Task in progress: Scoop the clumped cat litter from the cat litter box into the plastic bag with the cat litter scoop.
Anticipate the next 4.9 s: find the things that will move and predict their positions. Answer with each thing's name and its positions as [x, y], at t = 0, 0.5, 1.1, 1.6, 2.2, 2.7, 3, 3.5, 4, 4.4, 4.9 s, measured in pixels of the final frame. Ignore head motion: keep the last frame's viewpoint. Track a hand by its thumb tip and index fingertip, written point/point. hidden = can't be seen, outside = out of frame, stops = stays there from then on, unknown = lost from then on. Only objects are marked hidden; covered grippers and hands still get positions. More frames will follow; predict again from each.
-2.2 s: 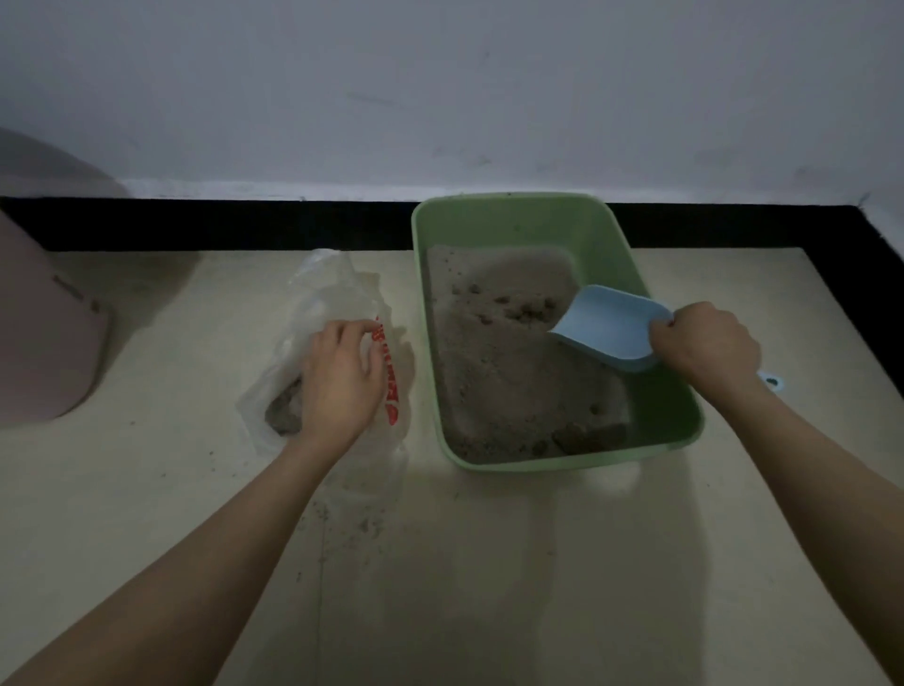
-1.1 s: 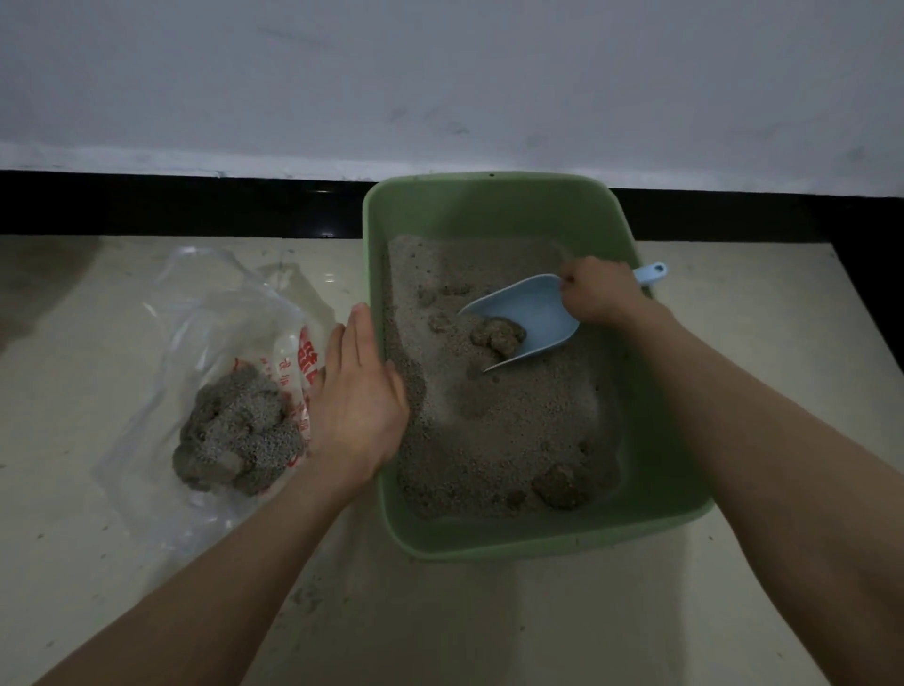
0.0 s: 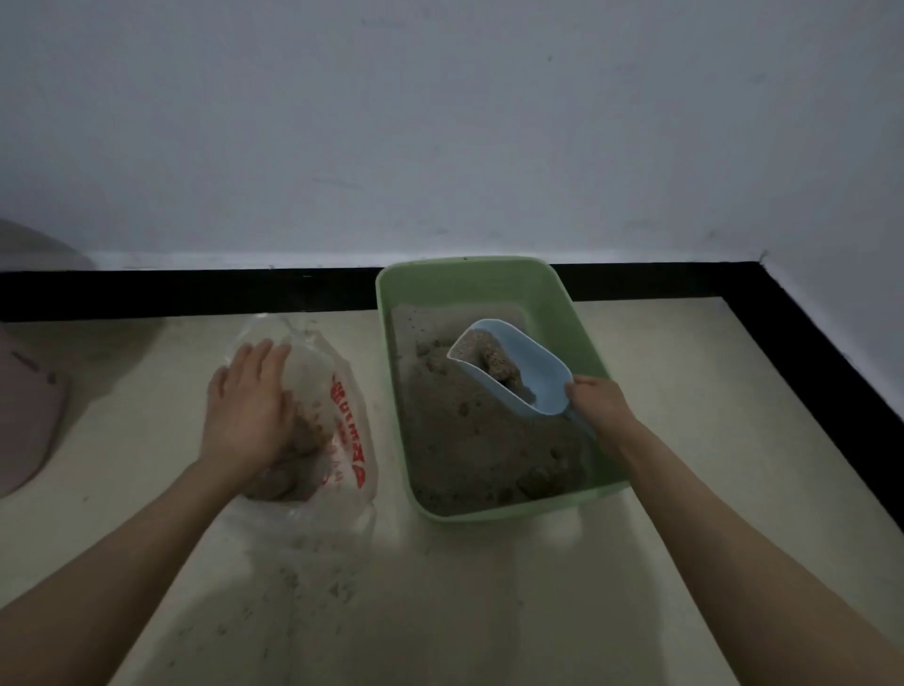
light blue litter scoop: [531, 375] [477, 350] [309, 421] [427, 366] [478, 393] [477, 404] [479, 400] [483, 396] [454, 354] [444, 342] [485, 345]
clear plastic bag with red print: [301, 431] [288, 446] [280, 453] [284, 444] [276, 421] stops
left hand: [285, 396]/[280, 347] [238, 416]/[222, 410] [192, 414]/[200, 420] [268, 371]/[282, 373] [406, 401]/[377, 372] [400, 391]/[386, 376] [397, 390]/[386, 384] [398, 388]/[392, 392] [396, 378]/[374, 346] stops
right hand: [575, 397]/[570, 399] [519, 372]/[504, 380] [338, 398]/[344, 407] [426, 380]/[447, 405] [464, 421]/[509, 373] [486, 392]/[484, 417] [495, 400]/[495, 434] [498, 404]/[502, 438] [469, 357]/[472, 382] [457, 357]/[457, 379] [499, 373]/[505, 399]

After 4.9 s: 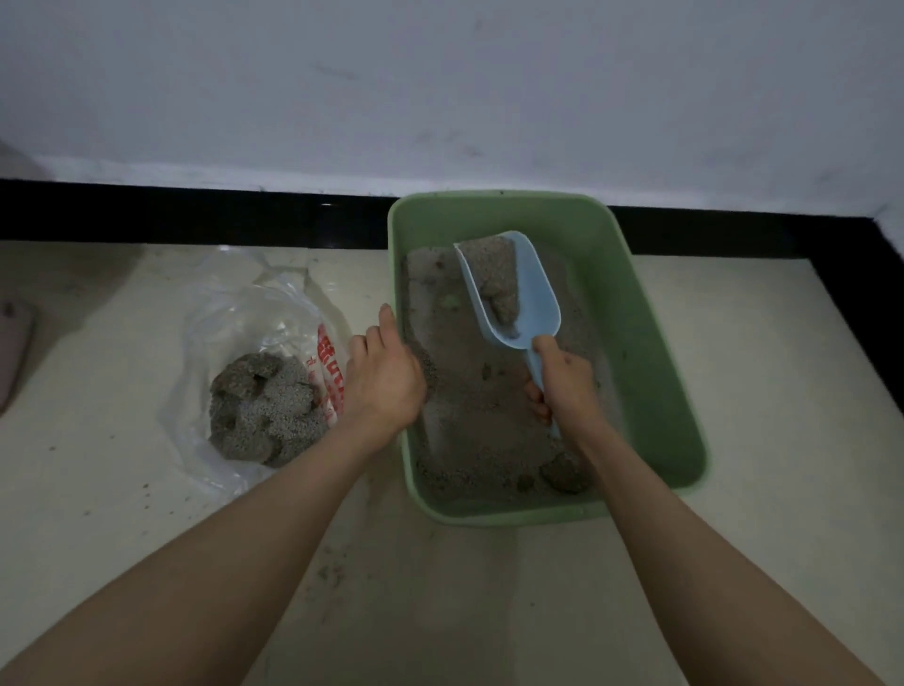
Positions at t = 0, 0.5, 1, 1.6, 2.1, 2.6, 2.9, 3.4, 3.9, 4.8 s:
light blue litter scoop: [518, 306] [481, 354] [268, 418] [451, 324] [478, 330] [457, 293] [469, 289] [540, 305] [500, 297] [515, 274]
clear plastic bag with red print: [257, 379] [282, 396] [270, 410] [266, 394] [261, 378] stops
left hand: [407, 345]/[380, 299] [241, 383]/[193, 327] [158, 381]/[176, 373] [281, 341]/[283, 319] [404, 329]/[385, 305] [402, 335]/[385, 307] stops
right hand: [533, 342]/[538, 375] [508, 388]/[524, 425] [293, 401]/[341, 418] [482, 346]/[498, 398] [495, 336]/[499, 369] [473, 308]/[471, 333] [482, 311]/[479, 334] [554, 332]/[545, 357] [513, 303]/[508, 313] [527, 308]/[512, 324]

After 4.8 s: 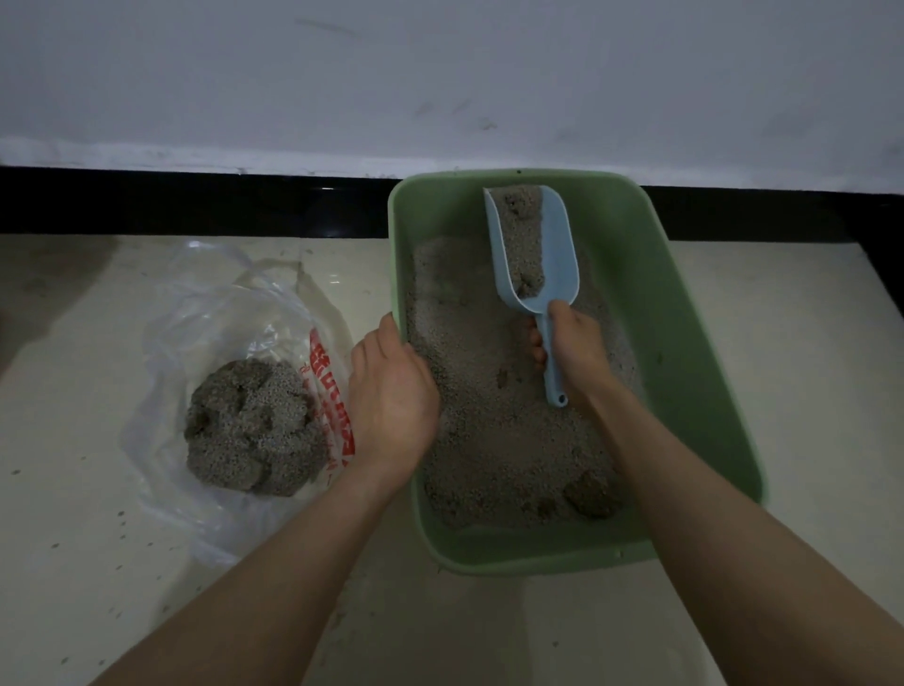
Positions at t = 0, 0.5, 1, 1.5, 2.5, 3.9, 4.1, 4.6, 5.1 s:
light blue litter scoop: [537, 269] [576, 320] [369, 407] [263, 426] [594, 420] [594, 369] [538, 383] [272, 429] [384, 357]
clear plastic bag with red print: [243, 400] [243, 400] [245, 423] [245, 432] [235, 402] [235, 402] [235, 402] [222, 429] [223, 418]
left hand: [402, 345]/[385, 314] [408, 344]/[388, 310] [146, 414]/[102, 366] [110, 410]/[131, 410] [418, 414]/[386, 347] [423, 408]/[393, 348] [357, 480]/[349, 431] [207, 530]/[211, 518] [259, 510]/[281, 461]
right hand: [550, 307]/[533, 327] [596, 368]/[585, 401] [424, 415]/[430, 476] [284, 401]/[320, 416] [639, 416]/[669, 452] [633, 402]/[625, 446] [585, 412]/[584, 468] [312, 417]/[347, 458] [438, 370]/[458, 392]

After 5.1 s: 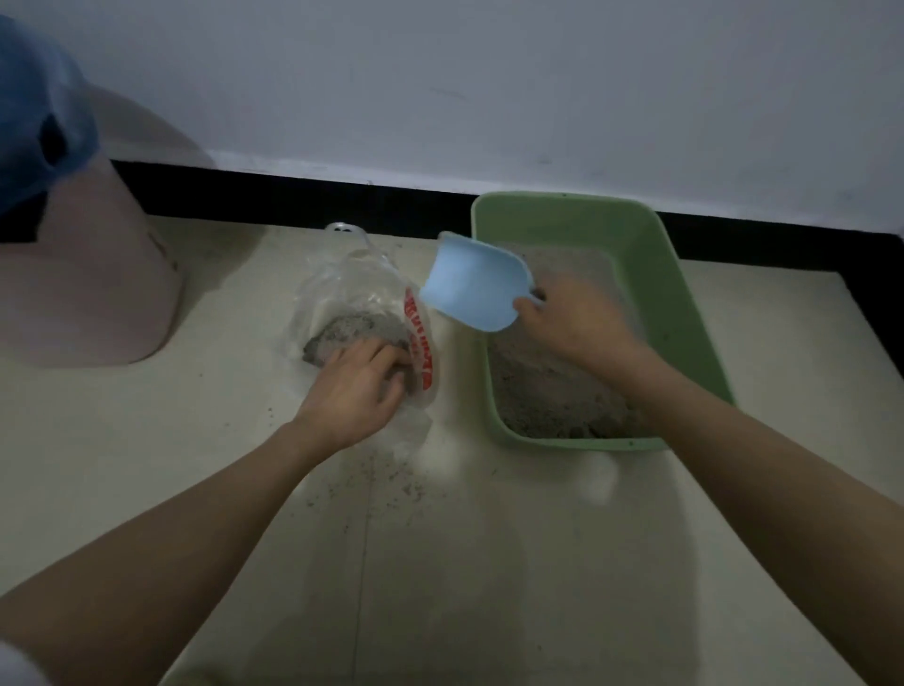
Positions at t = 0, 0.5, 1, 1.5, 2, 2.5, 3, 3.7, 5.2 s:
light blue litter scoop: [487, 287] [613, 347] [561, 310] [597, 289] [586, 308] [417, 317] [537, 309] [691, 378] [563, 404]
left hand: [404, 374]/[403, 363] [494, 337]/[468, 305] [489, 331]/[466, 298] [489, 333]/[465, 300] [446, 367]/[439, 352] [363, 403]/[352, 416] [434, 384]/[435, 382] [502, 359]/[475, 322] [492, 363]/[474, 326]
right hand: [522, 295]/[530, 314] [644, 349]/[652, 381] [586, 326]/[583, 338] [622, 317]/[621, 331] [625, 326]/[613, 354] [451, 292]/[473, 316] [585, 292]/[607, 324] [707, 347]/[719, 357] [597, 399]/[619, 404]

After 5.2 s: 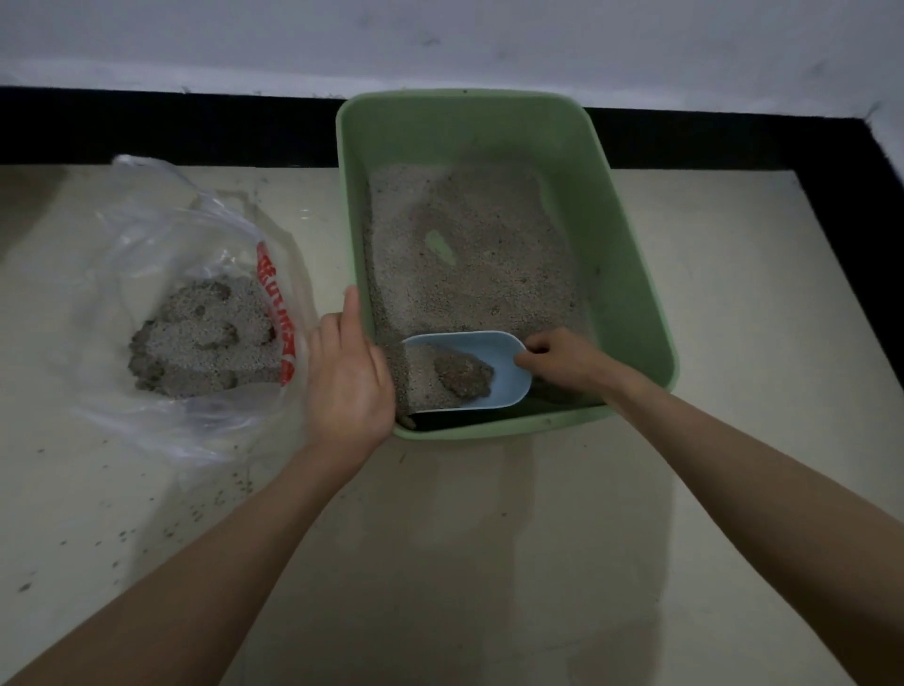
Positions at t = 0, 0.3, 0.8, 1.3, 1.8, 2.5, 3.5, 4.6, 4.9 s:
light blue litter scoop: [477, 371] [499, 341] [523, 286] [487, 229] [229, 293] [205, 276] [537, 363] [498, 293] [520, 260]
clear plastic bag with red print: [198, 314] [198, 314] [198, 314] [198, 314] [203, 339] [191, 339] [169, 324] stops
left hand: [367, 340]/[345, 289] [364, 339]/[346, 286] [381, 345]/[345, 273] [235, 318]/[211, 243] [48, 328]/[72, 326] [38, 342]/[65, 342] [385, 363]/[367, 293] [396, 360]/[357, 288] [385, 356]/[366, 285]
right hand: [518, 358]/[540, 366] [547, 343]/[562, 358] [569, 311]/[570, 336] [535, 260]/[527, 282] [304, 293]/[312, 328] [237, 250]/[265, 244] [580, 327]/[602, 345] [548, 319]/[553, 335] [579, 296]/[583, 322]

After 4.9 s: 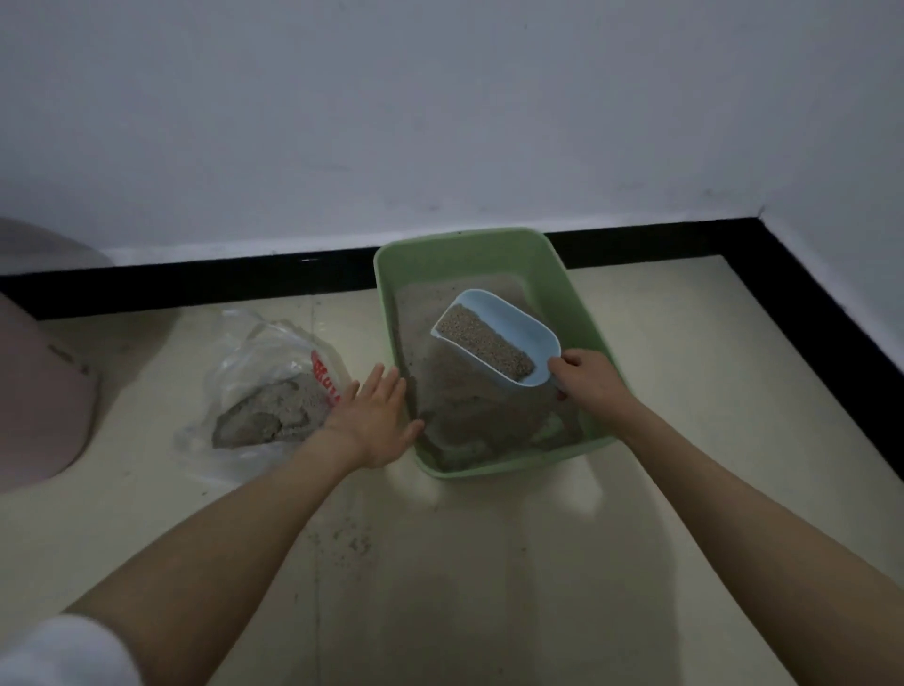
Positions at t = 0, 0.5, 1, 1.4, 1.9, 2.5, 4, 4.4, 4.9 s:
light blue litter scoop: [508, 342] [333, 382] [293, 389] [447, 330] [555, 412] [535, 362] [571, 354] [569, 382] [537, 351]
clear plastic bag with red print: [268, 399] [272, 413] [273, 417] [275, 414] [275, 405] stops
left hand: [422, 417]/[404, 370] [199, 425]/[161, 390] [190, 444]/[182, 441] [214, 384]/[219, 387] [426, 403]/[408, 359] [428, 381]/[416, 342] [423, 383]/[397, 334] [424, 381]/[398, 333] [419, 393]/[398, 348]
right hand: [552, 363]/[557, 380] [386, 381]/[393, 401] [314, 375]/[322, 366] [483, 340]/[492, 376] [595, 412]/[595, 424] [568, 364]/[578, 370] [602, 368]/[601, 381] [590, 391]/[589, 395] [553, 373]/[550, 381]

